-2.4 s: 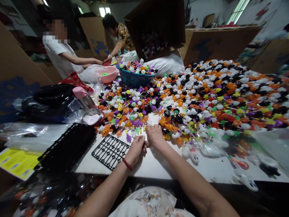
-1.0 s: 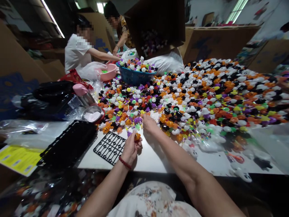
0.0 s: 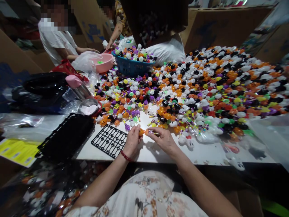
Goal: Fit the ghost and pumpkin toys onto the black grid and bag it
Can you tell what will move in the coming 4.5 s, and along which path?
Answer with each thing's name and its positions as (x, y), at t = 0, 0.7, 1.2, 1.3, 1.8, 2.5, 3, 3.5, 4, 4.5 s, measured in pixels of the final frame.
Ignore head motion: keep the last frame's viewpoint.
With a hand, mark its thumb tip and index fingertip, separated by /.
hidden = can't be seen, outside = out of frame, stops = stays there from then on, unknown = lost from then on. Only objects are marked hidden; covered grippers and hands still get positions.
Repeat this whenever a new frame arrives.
orange pumpkin toy head: (141, 133) (143, 133) (145, 135) (146, 136) (147, 132) (146, 138) (168, 114) hidden hidden hidden
orange toy stick: (147, 132) (150, 133) (150, 134) (150, 135) (151, 132) (150, 137) (174, 116) hidden hidden hidden
purple toy stick: hidden hidden hidden hidden hidden hidden hidden hidden (151, 115) (165, 125)
left hand: (141, 125)/(140, 131) (143, 126)/(142, 133) (144, 127)/(146, 134) (144, 128)/(146, 135) (146, 125)/(148, 132) (144, 127)/(145, 137) (141, 127)/(146, 132) (146, 137)/(145, 142) (146, 119)/(148, 115) (151, 110)/(150, 110)
right hand: (148, 134)/(147, 131) (153, 135)/(149, 133) (153, 135)/(150, 134) (151, 136)/(150, 135) (153, 133)/(152, 132) (151, 139)/(148, 137) (177, 119)/(173, 113) (142, 119)/(140, 117) (156, 121)/(152, 116) (170, 127)/(166, 124)

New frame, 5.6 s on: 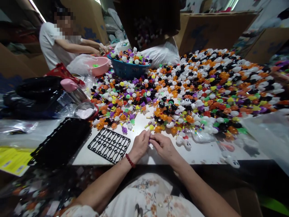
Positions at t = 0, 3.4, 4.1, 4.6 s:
purple toy stick: hidden (151, 145) (147, 149) (151, 150)
white ghost toy head: hidden hidden (137, 145) (146, 147)
left hand: (150, 132)/(149, 140) (126, 104)/(125, 107) (134, 137)/(137, 140) (142, 140)/(145, 144)
right hand: (150, 141)/(148, 143) (155, 147)/(153, 140) (151, 154)/(148, 149) (156, 156)/(152, 151)

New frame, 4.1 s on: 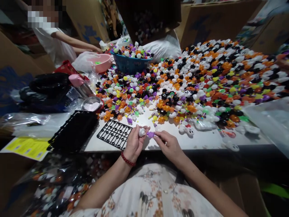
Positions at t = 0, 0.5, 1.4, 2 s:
purple toy stick: (151, 135) (154, 136) (166, 131) (173, 128)
white ghost toy head: (142, 132) (150, 134) (169, 132) (182, 131)
left hand: (139, 125)/(141, 127) (147, 126)/(150, 131) (139, 116)/(139, 112) (145, 110)/(145, 111)
right hand: (156, 137)/(152, 134) (160, 139)/(156, 136) (167, 112)/(165, 105) (147, 116)/(143, 105)

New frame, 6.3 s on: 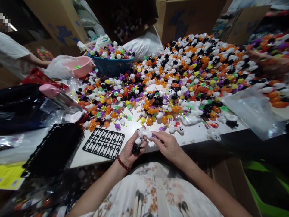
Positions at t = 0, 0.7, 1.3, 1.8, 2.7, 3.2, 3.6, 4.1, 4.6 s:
white ghost toy head: (142, 132) (143, 135) (144, 114) hidden hidden hidden hidden hidden hidden
white ghost toy head: (138, 142) (145, 146) (122, 133) (116, 137) (131, 131) (132, 134) hidden hidden hidden
black toy head: (136, 149) (143, 154) (121, 145) (116, 149) (130, 145) (133, 147) (115, 139) (112, 138) (126, 137)
green toy stick: hidden hidden (126, 118) (130, 123) (139, 133) (138, 134) hidden hidden hidden
white toy stick: hidden hidden hidden hidden (121, 123) (121, 123) (121, 123) (118, 120) (132, 134)
left hand: (138, 130)/(144, 134) (146, 136)/(146, 138) (124, 133)/(124, 133) (117, 137)/(119, 138) (131, 130)/(133, 132) (134, 132)/(136, 135) (114, 135)/(113, 135) (108, 133)/(114, 135) (121, 131)/(128, 135)
right hand: (153, 138)/(150, 134) (149, 138)/(149, 142) (147, 116)/(146, 110) (129, 117)/(128, 116) (140, 134)/(142, 134) (138, 132)/(139, 133) (139, 107)/(133, 103) (123, 122)/(123, 123) (136, 135)/(135, 136)

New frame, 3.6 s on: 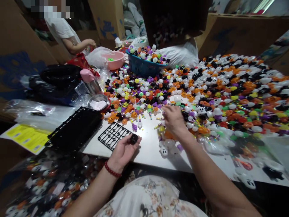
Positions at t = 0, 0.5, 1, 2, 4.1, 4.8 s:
black toy head: (134, 139) (132, 138) (145, 142) hidden hidden hidden
white toy stick: (140, 125) (139, 120) (152, 141) hidden hidden hidden
purple toy stick: (135, 127) (135, 127) (135, 127) (134, 126) hidden (166, 143)
white ghost toy head: hidden hidden hidden hidden (163, 99) (158, 145)
pair of orange pumpkin toy heads: hidden hidden hidden hidden (157, 103) (150, 142)
left hand: (133, 135)/(133, 135) (130, 132)/(133, 135) (143, 134)/(147, 140) (135, 126)/(135, 123) (163, 94)/(161, 96) (159, 151)/(161, 140)
right hand: (165, 115)/(160, 108) (143, 124)/(143, 124) (157, 144)/(155, 144) (181, 119)/(179, 109) unknown

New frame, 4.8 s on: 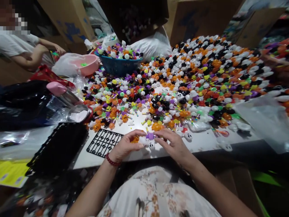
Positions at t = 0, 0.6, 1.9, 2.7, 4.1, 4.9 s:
purple toy stick: (150, 137) (153, 142) hidden hidden hidden hidden
white ghost toy head: (143, 140) (147, 145) hidden hidden hidden hidden
pair of orange pumpkin toy heads: (135, 140) (139, 143) (117, 145) (133, 141) (140, 147) (137, 147)
purple toy stick: hidden hidden hidden (145, 138) (144, 143) (139, 142)
left hand: (144, 147)/(145, 135) (147, 144)/(148, 140) (117, 137)/(120, 137) (136, 135)/(136, 133) (138, 135)/(139, 141) (132, 135)/(136, 139)
right hand: (157, 139)/(152, 134) (154, 142)/(151, 142) (130, 117)/(128, 117) (150, 141)/(146, 138) (145, 144)/(142, 144) (139, 140)/(137, 140)

